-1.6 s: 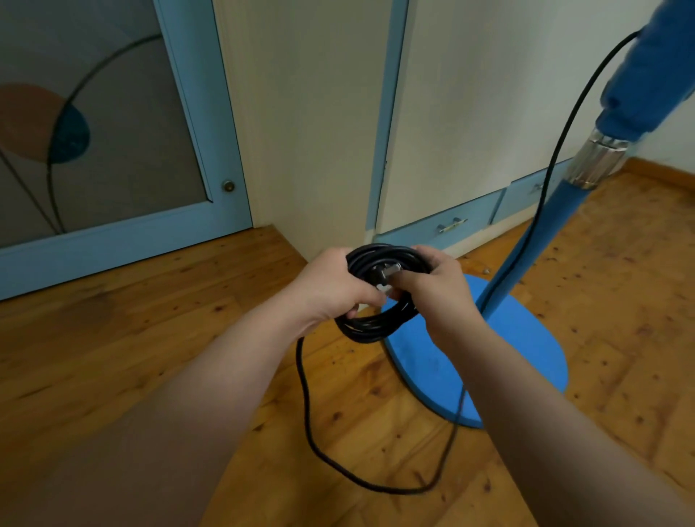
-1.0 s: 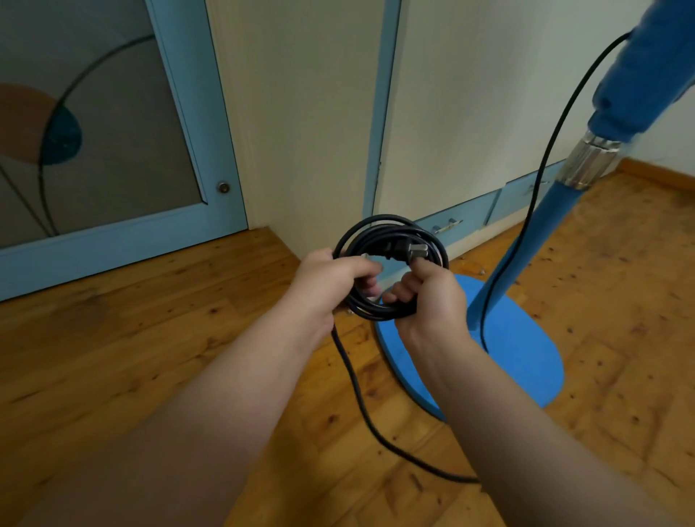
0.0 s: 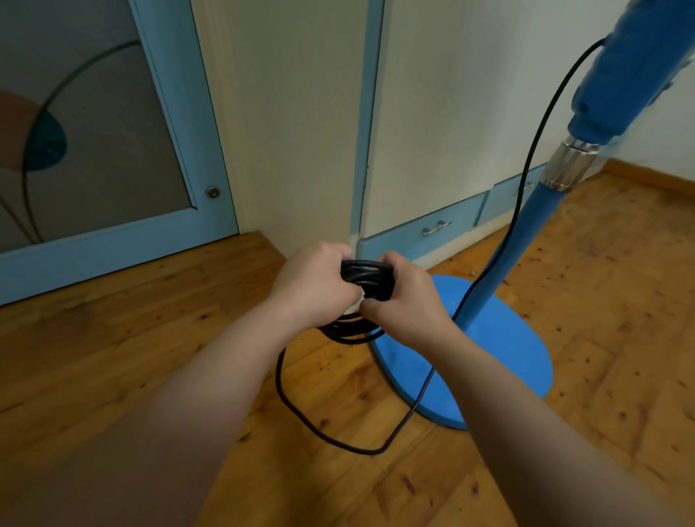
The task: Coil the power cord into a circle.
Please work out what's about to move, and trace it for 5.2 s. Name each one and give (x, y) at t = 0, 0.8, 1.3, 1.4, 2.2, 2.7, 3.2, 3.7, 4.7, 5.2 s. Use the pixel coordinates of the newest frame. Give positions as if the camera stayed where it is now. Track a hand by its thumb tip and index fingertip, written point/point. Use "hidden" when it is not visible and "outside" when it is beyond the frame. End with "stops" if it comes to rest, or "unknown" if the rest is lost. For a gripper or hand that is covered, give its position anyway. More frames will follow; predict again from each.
black power cord: (359, 299) (375, 262) (350, 293) (354, 305) (392, 267) (364, 260) (368, 289) (383, 275) (363, 320) (378, 284)
left hand: (355, 288)/(357, 282) (368, 261)/(364, 265) (357, 279)/(356, 282) (366, 287)/(363, 293) (414, 254)/(385, 242) (365, 261)/(349, 240) (374, 282)/(371, 256) (372, 281)/(369, 270) (360, 310)/(362, 244) (371, 276)/(363, 262)
right hand: (362, 300)/(367, 280) (375, 269)/(387, 258) (367, 284)/(365, 264) (372, 286)/(372, 284) (400, 282)/(407, 265) (359, 271)/(367, 268) (371, 272)/(372, 266) (391, 272)/(412, 276) (377, 301)/(377, 296) (388, 286)/(393, 275)

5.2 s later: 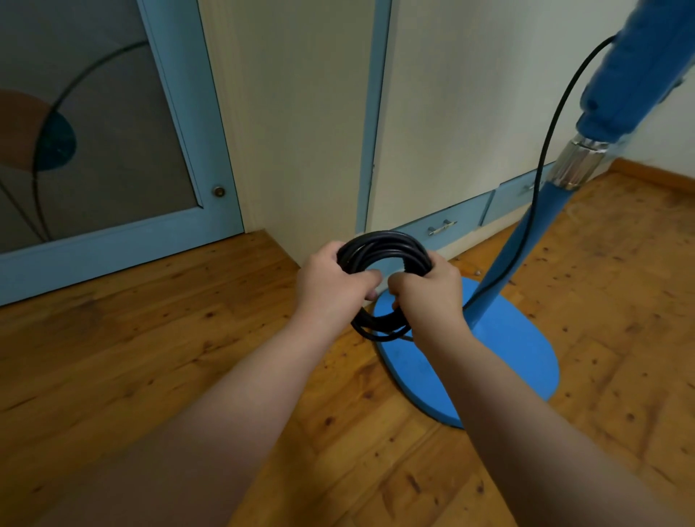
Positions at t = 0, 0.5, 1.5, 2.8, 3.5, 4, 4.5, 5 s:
black power cord: (384, 283) (384, 265) (418, 263) (440, 261) (417, 265) (435, 262) (443, 238) (445, 202)
left hand: (378, 274)/(370, 260) (394, 278)/(386, 294) (410, 276)/(401, 271) (453, 289)/(447, 256) (421, 281)/(425, 264) (428, 271)/(429, 206) (438, 244)/(445, 219) (436, 202)/(446, 180)
right hand: (394, 284)/(399, 273) (381, 278)/(394, 268) (425, 240)/(432, 241) (445, 251)/(453, 245) (426, 265)/(417, 200) (443, 248)/(446, 239) (435, 237)/(442, 226) (447, 197)/(461, 131)

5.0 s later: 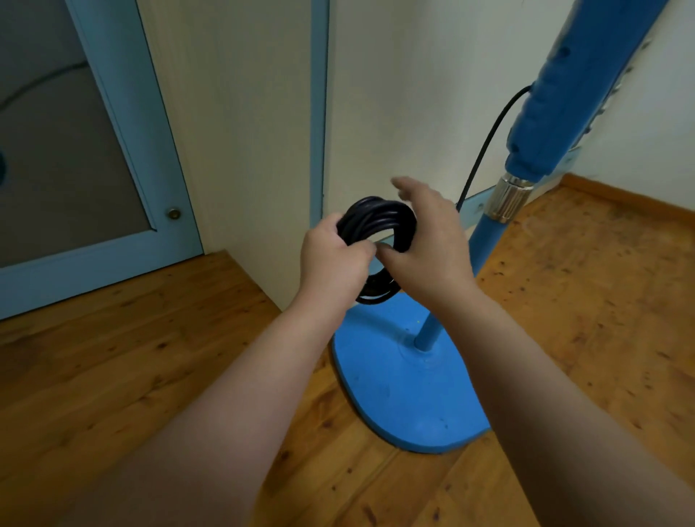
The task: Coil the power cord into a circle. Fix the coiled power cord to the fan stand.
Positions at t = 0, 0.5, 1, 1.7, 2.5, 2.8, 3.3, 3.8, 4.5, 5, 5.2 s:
black power cord: (377, 246) (405, 175) (448, 126) (462, 131) (485, 127) (477, 136) (452, 165) (473, 177) (459, 175) (470, 174) (474, 170)
left hand: (368, 245)/(374, 227) (400, 189)/(396, 169) (466, 118)/(458, 94) (466, 118)/(463, 57) (466, 133)/(481, 103) (467, 133)/(480, 93) (429, 171)/(409, 148) (481, 105)/(511, 143) (488, 165)/(491, 164) (492, 102)/(503, 146) (492, 107)/(507, 139)
right hand: (380, 240)/(390, 176) (414, 148)/(417, 134) (448, 134)/(459, 122) (470, 108)/(456, 106) (483, 133)/(493, 93) (485, 148)/(474, 59) (452, 184)/(475, 179) (472, 208)/(477, 213) (475, 123)/(438, 169) (478, 124)/(465, 148) (482, 119)/(468, 159)

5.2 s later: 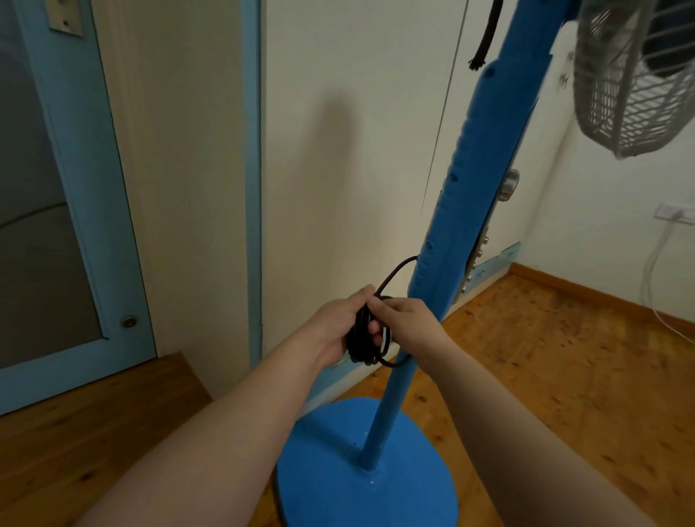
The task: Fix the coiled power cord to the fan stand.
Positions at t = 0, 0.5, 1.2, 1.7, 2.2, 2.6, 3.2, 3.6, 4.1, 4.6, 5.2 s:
black power cord: (365, 335) (379, 285) (392, 263) (382, 277) (358, 330) (375, 359) (390, 365) (384, 357) (376, 359) (381, 356) (372, 363)
black tie string: (490, 30) (490, 30) outside outside (387, 342) (401, 351) (409, 353) (401, 343) (396, 341) (386, 333) (379, 345)
left hand: (375, 286)/(390, 310) (391, 251)/(391, 256) (405, 225)/(407, 230) (398, 242)/(399, 247) (379, 303)/(380, 312) (393, 295)/(390, 339) (409, 323)/(401, 341) (379, 310)/(398, 337) (375, 316)/(393, 339) (372, 321)/(401, 343) (365, 315)/(366, 347)
right hand: (367, 297)/(362, 323) (411, 203)/(402, 205) (453, 80)/(466, 29) (432, 123)/(411, 133) (397, 313)/(377, 324) (397, 353)/(377, 340) (449, 383)/(438, 398) (452, 348)/(443, 334) (406, 354)/(402, 364) (404, 357)/(386, 359) (381, 337)/(383, 350)

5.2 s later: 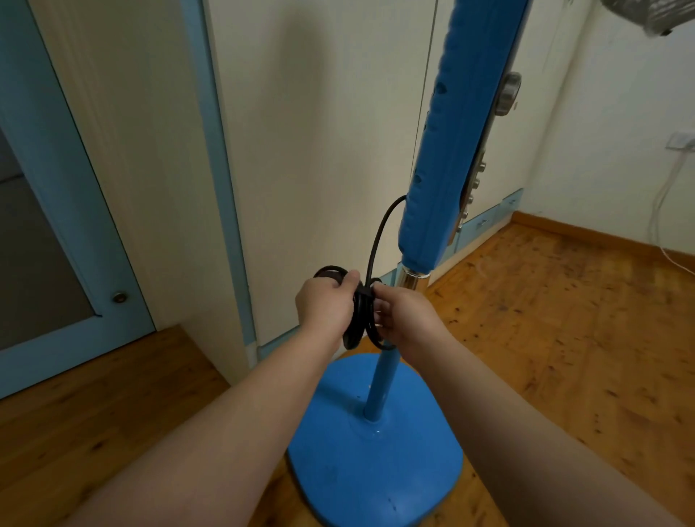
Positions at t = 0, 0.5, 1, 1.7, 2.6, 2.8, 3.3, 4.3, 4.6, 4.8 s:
black power cord: (362, 315) (365, 318) (373, 323) (372, 315) (364, 323) (368, 319) (361, 317) (386, 327) stops
black tie string: (363, 292) (364, 291) (374, 293) (372, 292) (363, 292) (368, 290) (362, 288) (397, 285) (385, 275) (385, 281)
left hand: (351, 265)/(353, 298) (347, 277)/(353, 295) (363, 297)/(375, 301) (357, 302)/(365, 306) (353, 285)/(354, 291) (347, 288)/(348, 284) (324, 280)/(312, 269) (394, 279)/(388, 268) (380, 287)/(394, 288) (375, 281)/(384, 278)
right hand: (371, 288)/(372, 301) (374, 293)/(377, 299) (386, 312)/(364, 300) (382, 311)/(369, 302) (370, 306)/(364, 317) (394, 289)/(387, 309) (389, 293)/(380, 307) (393, 257)/(398, 246) (389, 250)/(383, 254) (404, 281)/(387, 265)

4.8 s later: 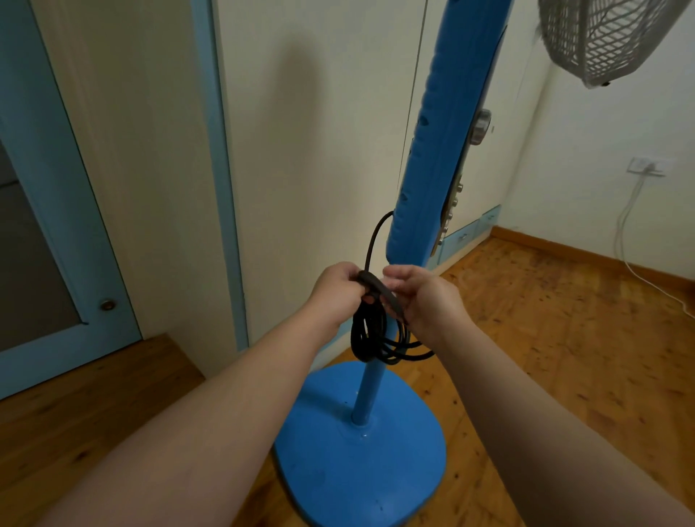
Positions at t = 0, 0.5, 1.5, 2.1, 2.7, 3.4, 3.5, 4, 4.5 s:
black power cord: (377, 329) (377, 333) (374, 337) (365, 331) (366, 330) (355, 314) (354, 310) (350, 312) (341, 277)
black tie string: (377, 286) (378, 283) (371, 282) (362, 281) (361, 302) (335, 277) stops
left hand: (366, 287)/(375, 284) (365, 287)/(374, 285) (361, 276)/(371, 288) (356, 269)/(367, 283) (320, 288)/(329, 299) (341, 315)/(351, 324) (339, 317)/(347, 322) (328, 277)/(334, 281) (330, 94)/(337, 94)
right hand: (393, 287)/(378, 272) (386, 273)/(380, 278) (360, 306)/(370, 296) (385, 286)/(383, 304) (402, 304)/(398, 326) (375, 330)/(373, 339) (375, 327)/(373, 334) (378, 288)/(374, 294) (396, 155)/(398, 169)

